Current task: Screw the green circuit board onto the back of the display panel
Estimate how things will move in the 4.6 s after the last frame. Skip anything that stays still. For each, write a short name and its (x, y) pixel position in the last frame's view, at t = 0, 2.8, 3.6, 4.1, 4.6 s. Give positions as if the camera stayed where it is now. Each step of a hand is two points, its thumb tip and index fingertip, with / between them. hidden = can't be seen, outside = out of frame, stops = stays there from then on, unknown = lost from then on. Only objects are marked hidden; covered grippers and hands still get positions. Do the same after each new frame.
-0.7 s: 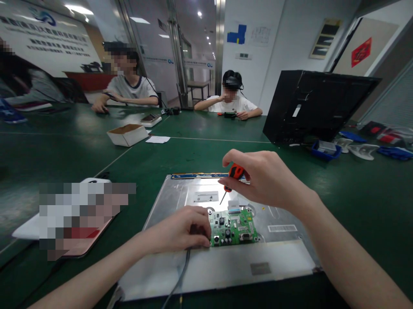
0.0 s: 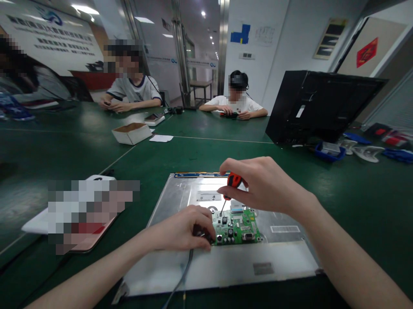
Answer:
orange and black screwdriver: (231, 186) (216, 221) (219, 217) (218, 217) (217, 220)
left hand: (212, 253)/(214, 246) (208, 242)/(211, 245) stops
right hand: (220, 191)/(223, 178) (215, 231)/(212, 223) (219, 227)/(214, 220) (221, 230)/(213, 222) (217, 232)/(215, 225)

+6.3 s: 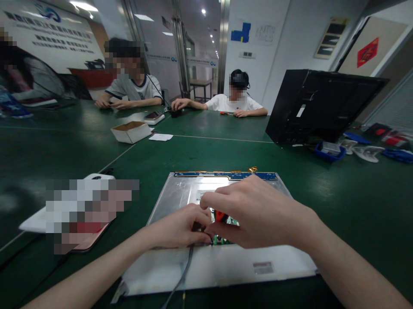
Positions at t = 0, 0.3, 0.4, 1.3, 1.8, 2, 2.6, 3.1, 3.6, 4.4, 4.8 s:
right hand: (213, 226)/(215, 222) (222, 230)/(216, 225) (220, 226)/(214, 221) (213, 224)/(216, 219) (217, 225)/(214, 218) (211, 229)/(215, 218) (214, 223)/(218, 217) (215, 222)/(217, 218) (218, 224)/(214, 218) (214, 222)/(216, 218) (221, 228)/(215, 222)

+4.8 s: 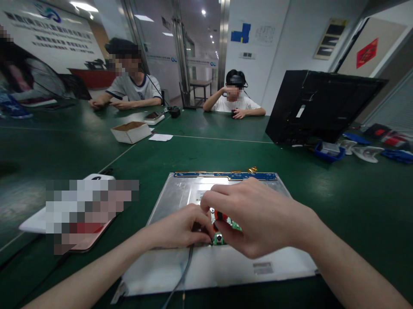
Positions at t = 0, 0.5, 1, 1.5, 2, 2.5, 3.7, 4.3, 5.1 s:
right hand: (221, 228)/(215, 222) (221, 230)/(216, 222) (217, 231)/(216, 222) (213, 228)/(215, 221) (217, 224)/(216, 219) (218, 226)/(213, 219) (219, 228)/(214, 219) (218, 228)/(215, 219) (216, 222)/(215, 217)

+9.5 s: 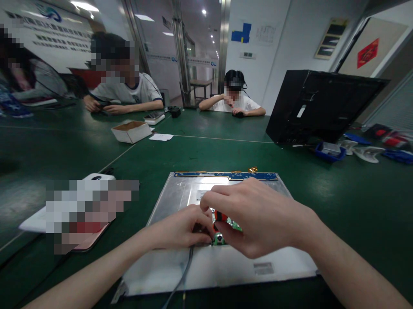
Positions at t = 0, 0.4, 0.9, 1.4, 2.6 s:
right hand: (222, 228)/(214, 221) (213, 230)/(215, 221) (213, 224)/(216, 218) (219, 225)/(215, 219) (212, 225)/(220, 222)

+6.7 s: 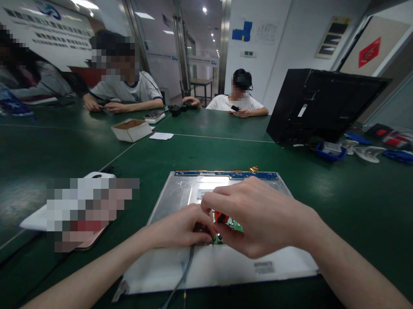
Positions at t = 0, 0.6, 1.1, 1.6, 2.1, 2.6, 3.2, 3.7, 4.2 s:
right hand: (220, 230)/(217, 223) (221, 230)/(216, 221) (220, 228)/(217, 220) (220, 227)/(217, 220) (217, 226)/(219, 222) (214, 225)/(219, 222) (215, 223)/(220, 220) (212, 224)/(220, 219) (211, 229)/(218, 217)

